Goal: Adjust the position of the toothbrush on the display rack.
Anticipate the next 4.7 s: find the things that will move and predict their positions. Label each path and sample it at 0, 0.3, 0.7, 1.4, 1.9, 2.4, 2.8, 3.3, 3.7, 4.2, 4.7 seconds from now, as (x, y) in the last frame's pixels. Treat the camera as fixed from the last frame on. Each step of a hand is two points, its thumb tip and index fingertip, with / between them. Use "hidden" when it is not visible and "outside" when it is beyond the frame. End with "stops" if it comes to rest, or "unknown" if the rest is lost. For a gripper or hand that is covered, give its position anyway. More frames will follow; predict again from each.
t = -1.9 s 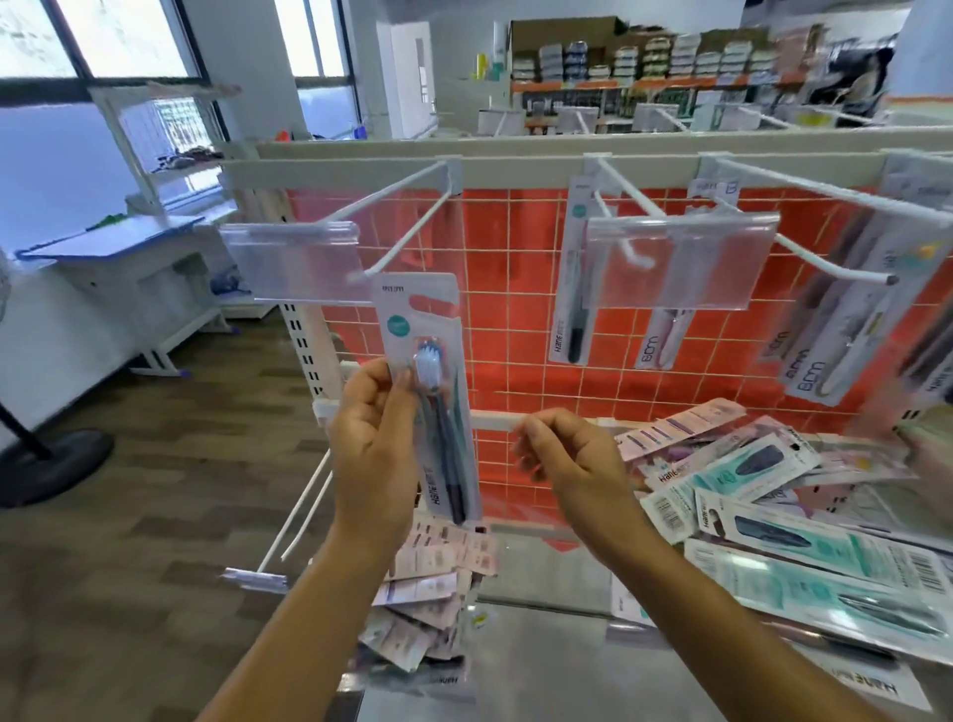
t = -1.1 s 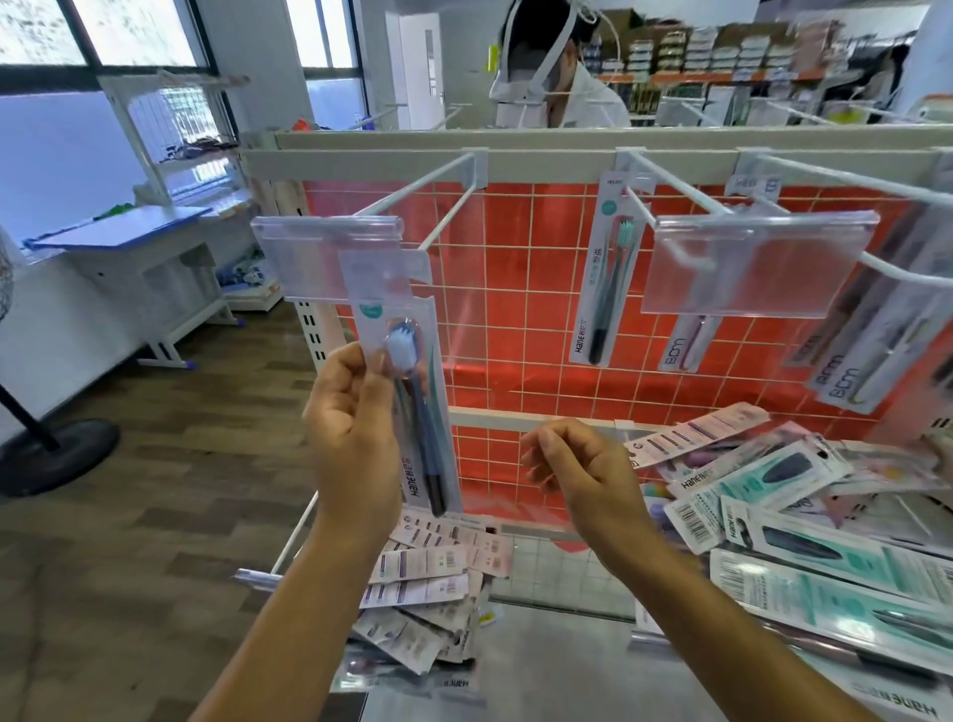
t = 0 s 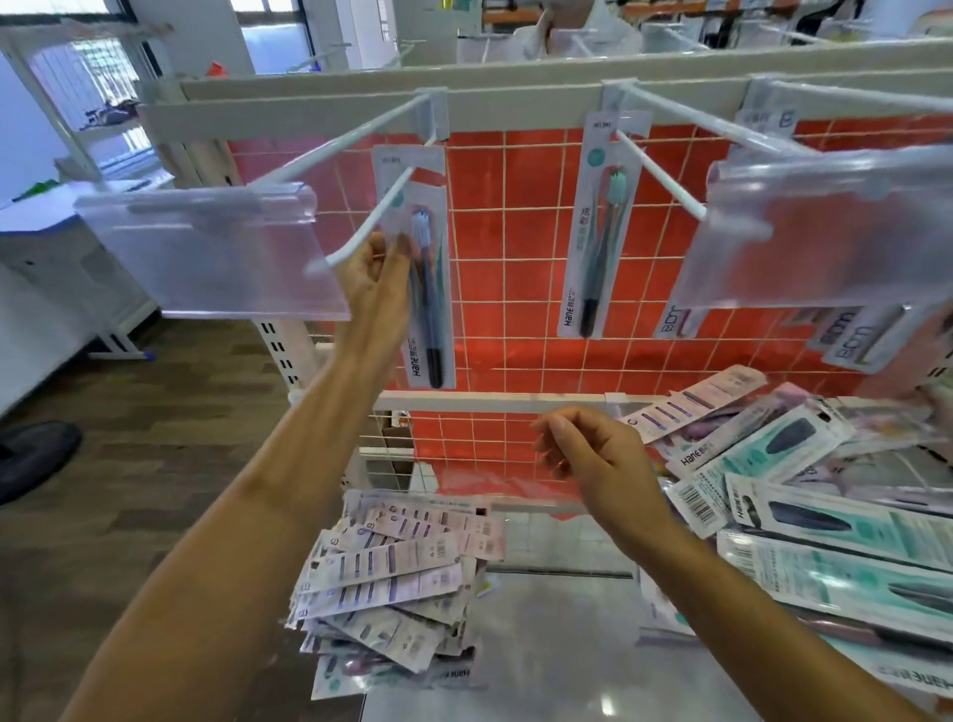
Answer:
blue toothbrush in Hane pack: (421, 271) (435, 243) (444, 250) stops
pink-purple toothbrush in BDM pack: (694, 403) (694, 403) (694, 403) (694, 403) (694, 403) (694, 403) (716, 397) (712, 395) (774, 421) (847, 427) (884, 439)
left hand: (408, 231)/(416, 250) (424, 203)/(426, 231) (419, 215)/(424, 229) (607, 417)/(594, 388) (755, 492)/(746, 441) (791, 490)/(765, 456) (711, 419)/(677, 392) (682, 427)/(671, 402) (745, 457)/(760, 436) (758, 398)/(713, 356) (904, 627)/(895, 550)
right hand: (553, 417)/(528, 433) (582, 418)/(560, 431) (624, 432)/(601, 442) (737, 474)/(721, 468) (777, 546)/(767, 502) (813, 556)/(800, 479) (819, 513)/(808, 456) (806, 495)/(793, 440) (794, 475)/(781, 413) (892, 446)/(871, 439) (905, 453)/(889, 443)

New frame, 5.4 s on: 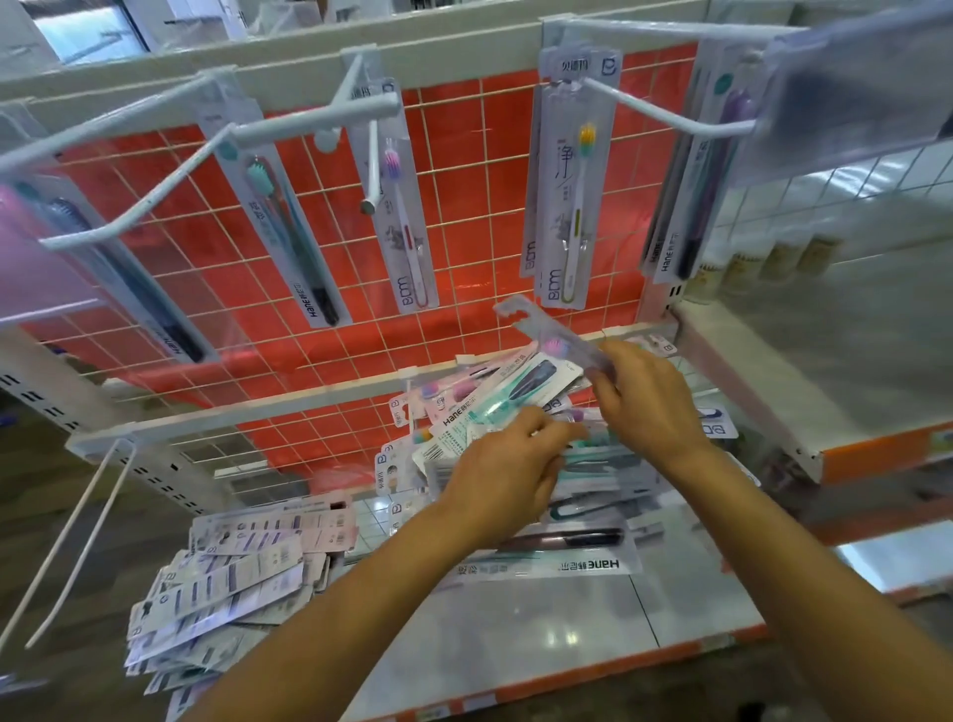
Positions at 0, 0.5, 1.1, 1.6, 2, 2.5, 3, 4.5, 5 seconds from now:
pink-purple toothbrush in BDM pack: (581, 353) (587, 312) (519, 351) (485, 381) (443, 390) (402, 386) (394, 397) (378, 395) (406, 402)
green toothbrush in Hane pack: (573, 459) (491, 397) (453, 396) (431, 408) (381, 418) (318, 426) (245, 417) (149, 383) (245, 279)
left hand: (562, 453)/(581, 430) (510, 446)/(487, 381) (462, 382)/(477, 368) (465, 412)/(456, 383) (405, 395)/(413, 383) (332, 382)/(358, 397) (282, 406)/(295, 389) (203, 370)/(220, 342) (253, 261)/(262, 319)
right hand: (594, 363)/(599, 367) (574, 314)/(574, 323) (524, 323)/(495, 328) (484, 348)/(463, 353) (440, 355)/(416, 362) (402, 358)/(377, 366) (391, 369)/(371, 373) (379, 372)/(350, 376) (411, 380)/(383, 385)

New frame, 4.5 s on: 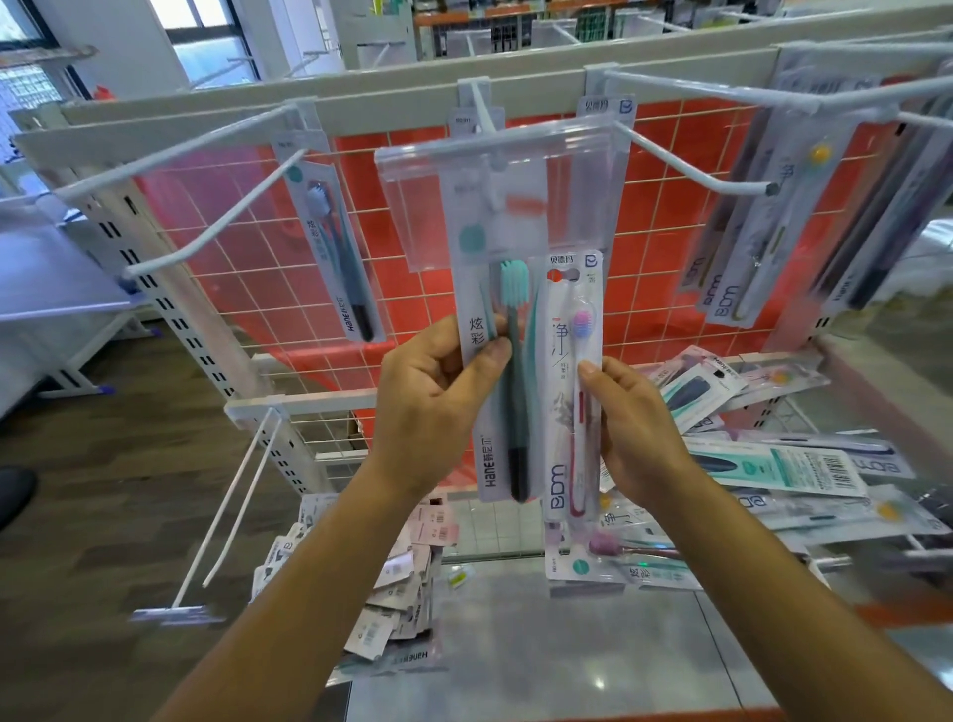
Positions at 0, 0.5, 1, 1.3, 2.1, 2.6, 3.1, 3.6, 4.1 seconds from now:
pink-purple toothbrush in BDM pack: (573, 387) (595, 396) (631, 395) (641, 385) (667, 354) (712, 338) (744, 320) (707, 320) (622, 258)
green toothbrush in Hane pack: (506, 335) (487, 264) (485, 239) stops
left hand: (506, 335)/(518, 312) (482, 249)/(476, 304) (477, 239)/(480, 247) (475, 252)/(476, 271) (609, 292)/(640, 321) (638, 269)/(652, 335) (705, 216)/(695, 301) (652, 250)/(663, 315) (597, 305)/(594, 300)
right hand: (580, 365)/(553, 365) (604, 376)/(577, 378) (642, 375)/(614, 377) (648, 369)/(625, 373) (670, 358)/(651, 363) (715, 361)/(683, 350) (740, 341)/(698, 353) (710, 327)/(677, 341) (639, 256)/(616, 284)

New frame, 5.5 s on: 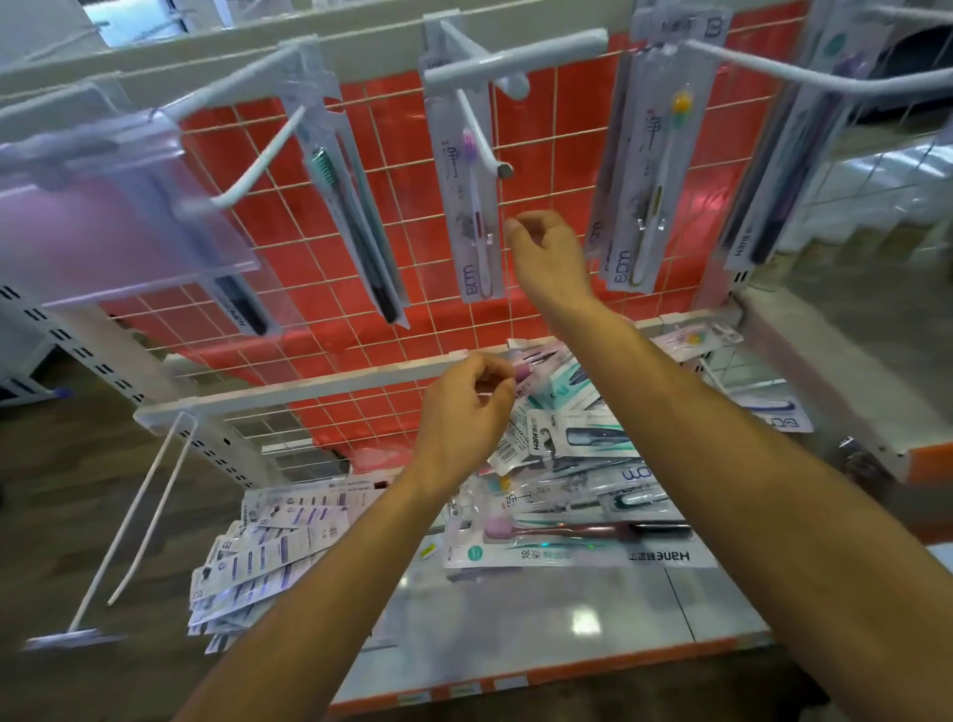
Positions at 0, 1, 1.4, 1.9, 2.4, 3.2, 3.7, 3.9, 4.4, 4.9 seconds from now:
second blue toothbrush in Hane pack: (608, 436) (608, 436) (629, 431) (598, 371) (601, 374) (550, 377) (568, 368) (580, 377) (557, 386) (459, 428)
pink toothbrush in Hane pack: (578, 542) (578, 542) (585, 536) (568, 487) (511, 444) (507, 420) (525, 408) (526, 403) (533, 433) (435, 388)
left hand: (508, 378)/(521, 374) (627, 582)/(630, 496) (615, 566)/(622, 503) (615, 514)/(610, 436) (544, 388)/(539, 369) (527, 358)/(521, 347) (533, 348)/(539, 334) (517, 339)/(531, 336) (508, 384)/(427, 356) (371, 392)/(320, 408)
right hand: (507, 218)/(509, 221) (580, 456)/(578, 397) (587, 451)/(582, 405) (570, 355)/(566, 329) (616, 286)/(580, 308) (558, 343)/(538, 351) (577, 344)/(551, 349) (585, 357)/(566, 367) (556, 438)/(546, 394) (438, 420)/(420, 392)

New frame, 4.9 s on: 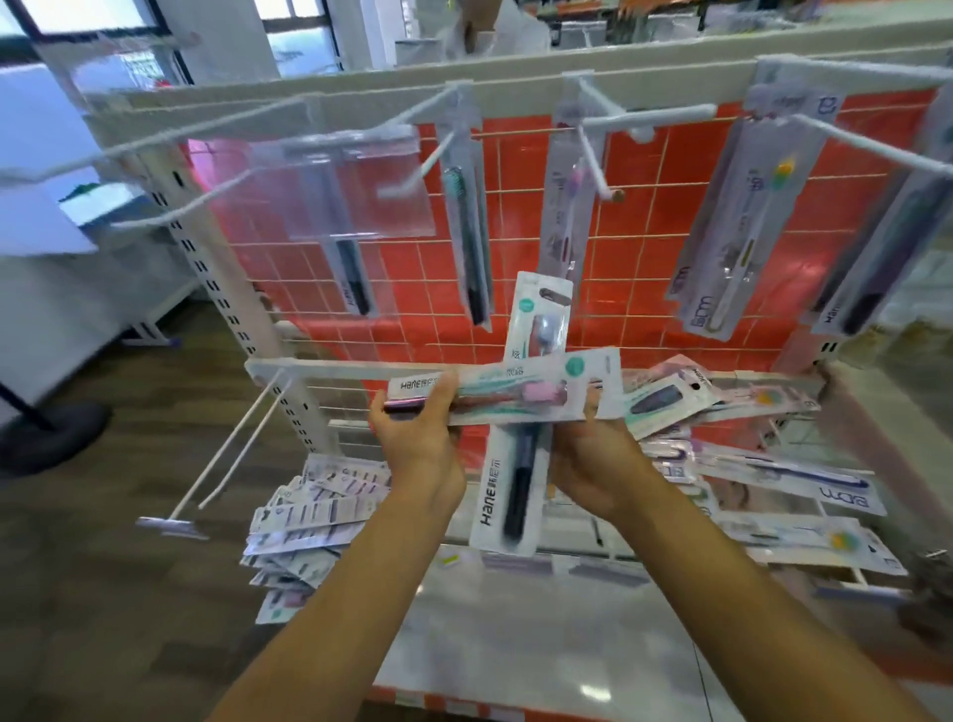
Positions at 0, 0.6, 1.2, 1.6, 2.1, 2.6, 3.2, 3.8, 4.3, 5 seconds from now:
second blue toothbrush in Hane pack: (523, 424) (496, 407) (604, 408) (529, 399) (424, 386) (378, 394) (312, 364) (191, 359) (197, 345) (276, 292)
pink toothbrush in Hane pack: (503, 390) (495, 362) (542, 426) (481, 403) (374, 399) (333, 404) (286, 385) (239, 367) (216, 357) (217, 375)
left hand: (455, 374)/(406, 381) (414, 392)/(395, 402) (546, 416)/(556, 397) (479, 389)/(494, 381) (373, 381)/(385, 371) (329, 384)/(344, 377) (278, 365)/(286, 366) (258, 357)/(273, 368) (240, 355)/(245, 360) (214, 354)/(217, 358)
right hand: (513, 402)/(501, 377) (498, 377)/(492, 357) (594, 374)/(589, 354) (529, 366)/(510, 352) (431, 366)/(405, 349) (392, 371)/(358, 360) (321, 345)/(286, 340) (208, 357)/(159, 341) (209, 342)/(167, 340) (276, 291)/(273, 309)

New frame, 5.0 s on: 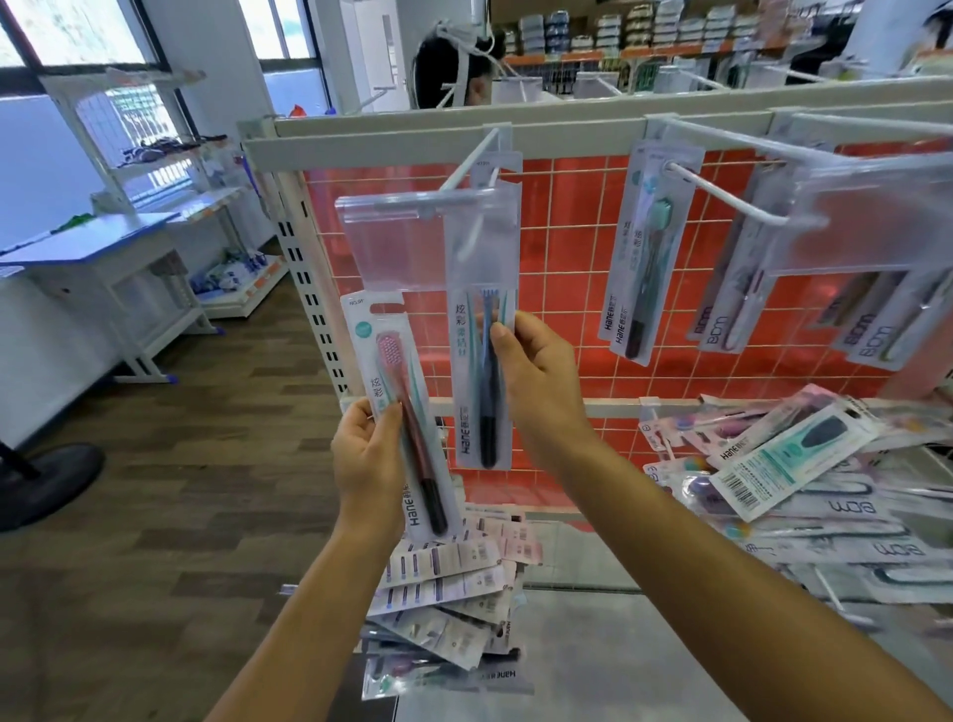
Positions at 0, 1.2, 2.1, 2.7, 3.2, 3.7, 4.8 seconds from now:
second blue toothbrush in Hane pack: (482, 327) (497, 270) (497, 270) (497, 270) (497, 270) (497, 270) hidden
pink toothbrush in Hane pack: (405, 420) (491, 408) (759, 434) (927, 481) (938, 509) (888, 613) (736, 646)
left hand: (399, 396)/(406, 401) (486, 387)/(494, 386) (741, 410)/(766, 419) (896, 449)/(936, 452) (909, 493)/(929, 491) (848, 600)/(871, 602) (718, 647)/(722, 635)
right hand: (495, 327)/(479, 346) (547, 307)/(532, 324) (780, 375)/(740, 391) (951, 423)/(916, 428) outside/(922, 459) (900, 579)/(886, 567) (734, 653)/(729, 634)

